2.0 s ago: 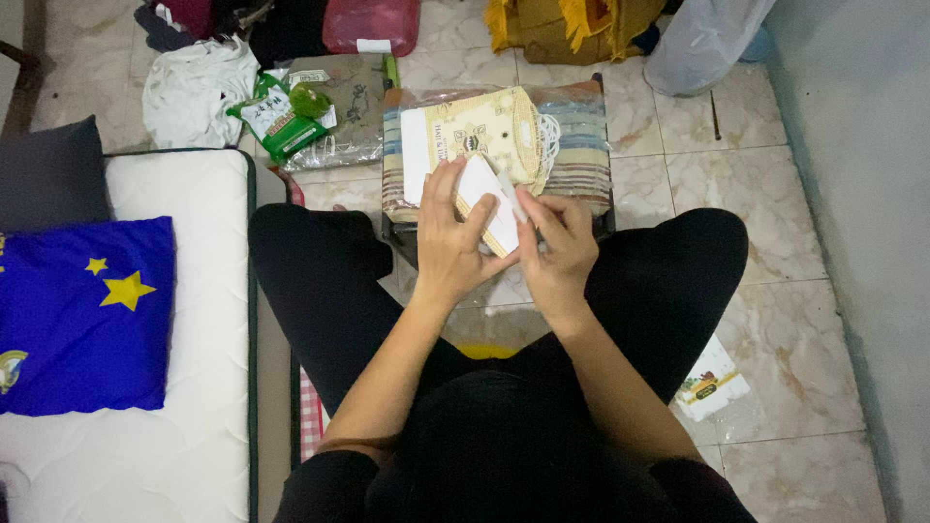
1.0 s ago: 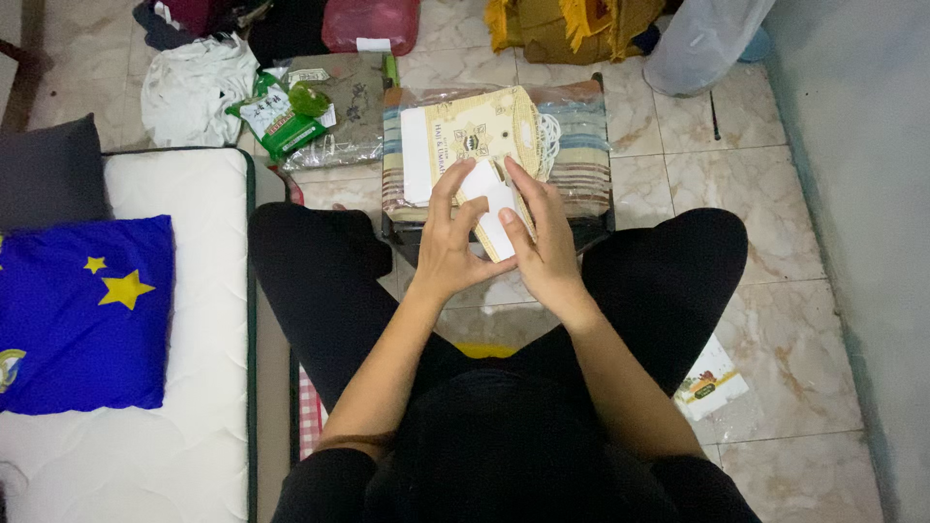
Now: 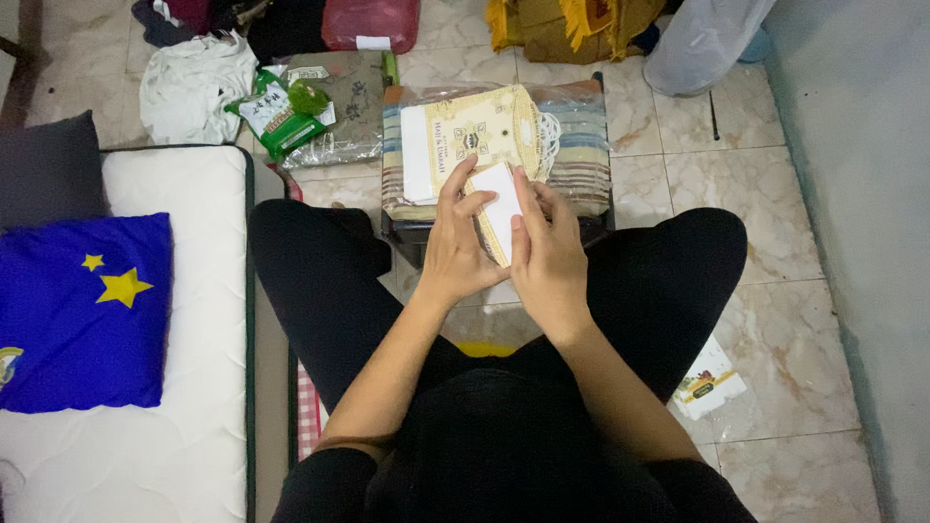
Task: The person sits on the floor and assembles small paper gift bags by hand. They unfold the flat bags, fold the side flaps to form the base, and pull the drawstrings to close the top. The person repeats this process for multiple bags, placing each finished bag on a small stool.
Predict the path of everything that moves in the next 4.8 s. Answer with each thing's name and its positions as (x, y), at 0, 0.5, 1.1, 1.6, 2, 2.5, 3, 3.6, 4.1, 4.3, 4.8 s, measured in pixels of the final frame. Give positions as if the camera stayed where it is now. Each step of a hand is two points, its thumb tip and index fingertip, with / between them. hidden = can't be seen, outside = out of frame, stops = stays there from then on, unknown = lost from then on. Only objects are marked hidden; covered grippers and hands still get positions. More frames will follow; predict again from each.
cream printed paper gift bag: (498, 211) (499, 213) (506, 213) (509, 216) (510, 219) (516, 216) (503, 214) (498, 203) (472, 185) (520, 172) (506, 196)
left hand: (528, 240)/(487, 189) (531, 249)/(484, 194) (531, 267)/(484, 194) (536, 265)/(496, 194) (537, 264)/(513, 207) (526, 273)/(491, 170) (499, 212)/(486, 166) (498, 210)/(485, 170) (443, 222)/(417, 192) (445, 220)/(434, 193) (504, 237)/(454, 165)
right hand: (515, 222)/(519, 174) (517, 217)/(511, 179) (543, 188)/(555, 140) (529, 201)/(517, 170) (520, 211)/(524, 177) (537, 210)/(532, 183) (530, 205)/(528, 178) (518, 218)/(522, 179) (532, 210)/(495, 199) (534, 223)/(543, 182) (515, 254)/(566, 171)

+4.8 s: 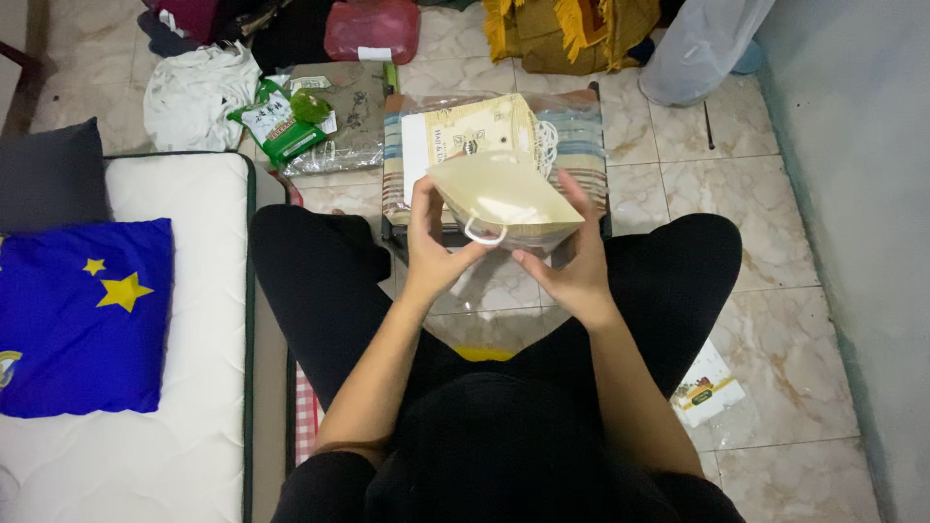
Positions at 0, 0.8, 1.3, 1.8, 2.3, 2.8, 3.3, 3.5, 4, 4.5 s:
cream printed paper gift bag: (504, 200) (501, 190) (494, 189) (496, 192) (533, 186) (520, 208) (520, 203) (519, 211) (520, 222) (517, 223)
left hand: (503, 239)/(454, 170) (505, 232)/(465, 174) (497, 231)/(457, 175) (498, 226)/(464, 186) (527, 252)/(482, 186) (512, 241)/(492, 182) (497, 218)/(479, 185) (491, 213)/(478, 193) (491, 211)/(486, 204) (464, 208)/(486, 204)
right hand: (513, 258)/(562, 177) (540, 245)/(548, 243) (584, 277)/(584, 264) (565, 222)/(603, 187) (530, 227)/(548, 215) (557, 237)/(556, 223) (553, 210)/(561, 181) (549, 214)/(558, 187) (553, 210)/(560, 195) (563, 209)/(556, 197)

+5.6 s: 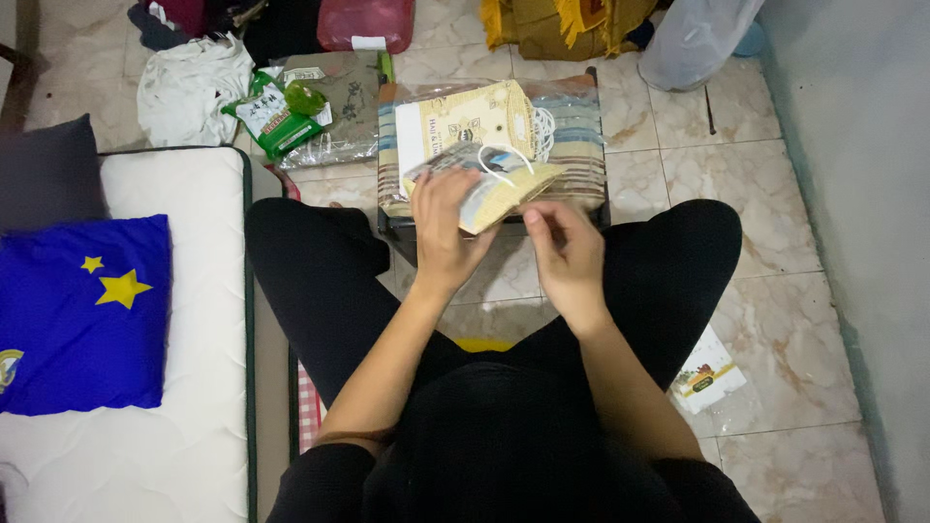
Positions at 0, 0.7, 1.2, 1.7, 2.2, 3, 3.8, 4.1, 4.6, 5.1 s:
cream printed paper gift bag: (484, 183) (484, 180) (521, 181) (524, 230) (513, 220) (503, 147) (495, 136) (491, 148) (488, 136) (482, 143)
left hand: (498, 216)/(473, 174) (502, 221)/(483, 194) (488, 247)/(459, 195) (511, 234)/(508, 196) (502, 212)/(490, 198) (483, 154)/(473, 118) (477, 137)/(470, 119) (475, 136)/(470, 123) (445, 120)/(461, 112) (453, 128)/(463, 116)
right hand: (530, 218)/(527, 210) (537, 212)/(520, 203) (555, 203)/(566, 200) (548, 199)/(551, 184) (555, 189)/(551, 175) (530, 157)/(538, 117) (519, 128)/(522, 113) (516, 129)/(521, 119) (531, 125)/(540, 102) (500, 146)/(500, 132)

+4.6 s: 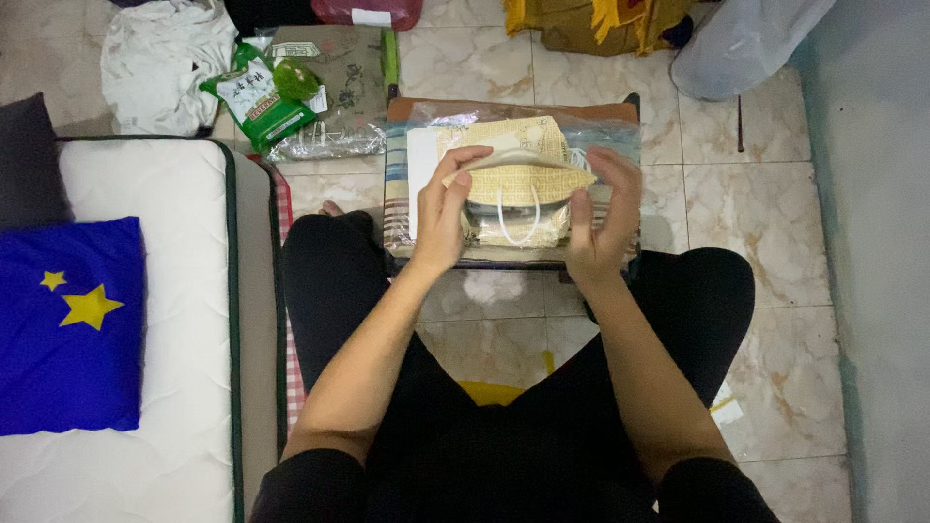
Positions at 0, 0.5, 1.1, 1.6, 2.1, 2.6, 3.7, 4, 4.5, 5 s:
cream printed paper gift bag: (517, 192) (510, 207) (518, 228) (523, 233) (520, 229) (525, 221) (512, 221) (520, 221) (516, 222) (540, 254)
left hand: (467, 170)/(487, 152) (477, 179)/(490, 165) (508, 211)/(502, 195) (504, 214)/(504, 205) (521, 253)/(511, 210) (515, 248)/(516, 201) (482, 201)/(464, 166) (458, 186)/(487, 185) (495, 201)/(484, 193) (518, 236)/(503, 220)
right hand: (572, 187)/(586, 159) (533, 214)/(536, 201) (527, 200)/(549, 195) (526, 206)/(528, 203) (552, 153)/(549, 137) (542, 244)/(549, 181) (541, 233)/(561, 213) (537, 241)/(558, 223) (533, 242)/(543, 214) (561, 225)/(558, 216)

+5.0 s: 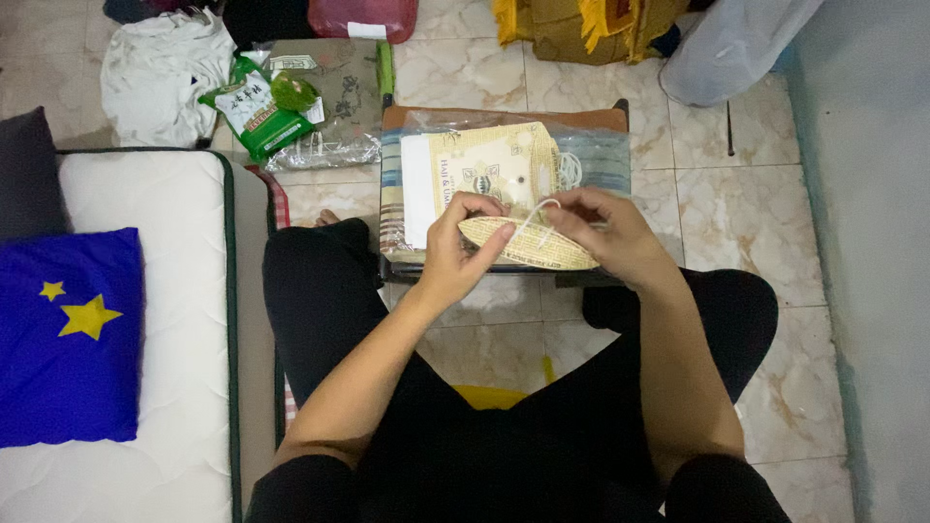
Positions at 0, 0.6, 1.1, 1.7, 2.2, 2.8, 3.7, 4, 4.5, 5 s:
cream printed paper gift bag: (529, 244) (526, 257) (538, 242) (711, 156) (661, 174) (606, 180) (675, 188) stops
left hand: (507, 228)/(493, 213) (510, 239)/(497, 222) (517, 220)/(502, 205) (650, 157)/(636, 139) (618, 184)/(626, 154) (614, 172)/(623, 168) (635, 136)/(640, 127) (678, 134)/(679, 123) (513, 216)/(491, 174) (536, 257)/(522, 165)
right hand: (549, 217)/(546, 209) (583, 202)/(576, 204) (563, 262)/(603, 163) (689, 195)/(732, 90) (666, 177)/(664, 140) (616, 192)/(613, 172) (654, 106)/(693, 56) (654, 115)/(659, 97) (646, 178)/(642, 187) (640, 197)/(606, 164)

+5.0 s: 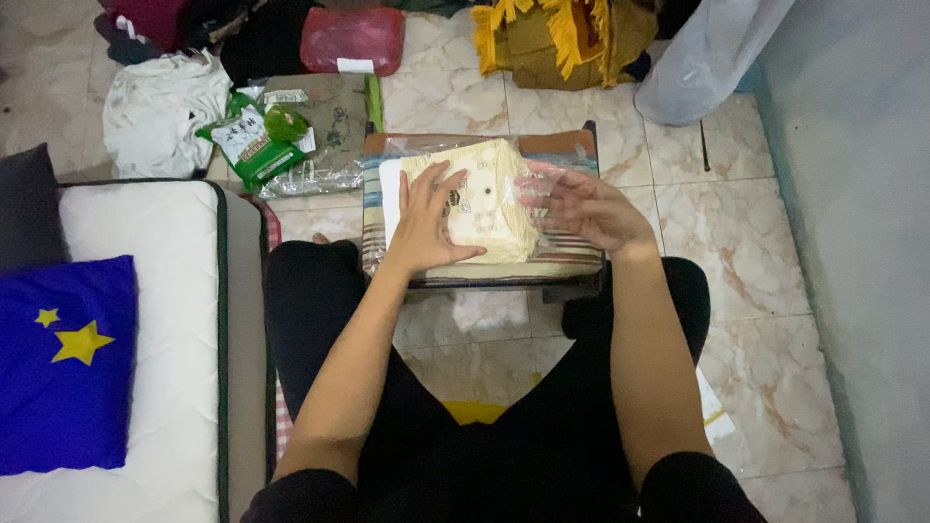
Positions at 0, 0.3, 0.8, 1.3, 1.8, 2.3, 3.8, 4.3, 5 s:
cream printed paper gift bag: (456, 199) (456, 199) (460, 196) (469, 194) (478, 196) (526, 190) (520, 355) (559, 376) (579, 379)
left hand: (483, 257)/(464, 174) (484, 252)/(464, 176) (484, 254)/(464, 175) (485, 254)/(460, 174) (483, 256)/(449, 167) (482, 256)/(440, 163) (555, 379)/(468, 224) (547, 414)/(518, 249) (546, 349)/(534, 286)
right hand: (561, 197)/(536, 170) (534, 190)/(541, 185) (516, 192)/(539, 191) (520, 188)/(536, 163) (546, 190)/(556, 178) (588, 188)/(586, 183) (590, 393)/(676, 348) (537, 425)/(611, 274) (550, 364)/(614, 275)

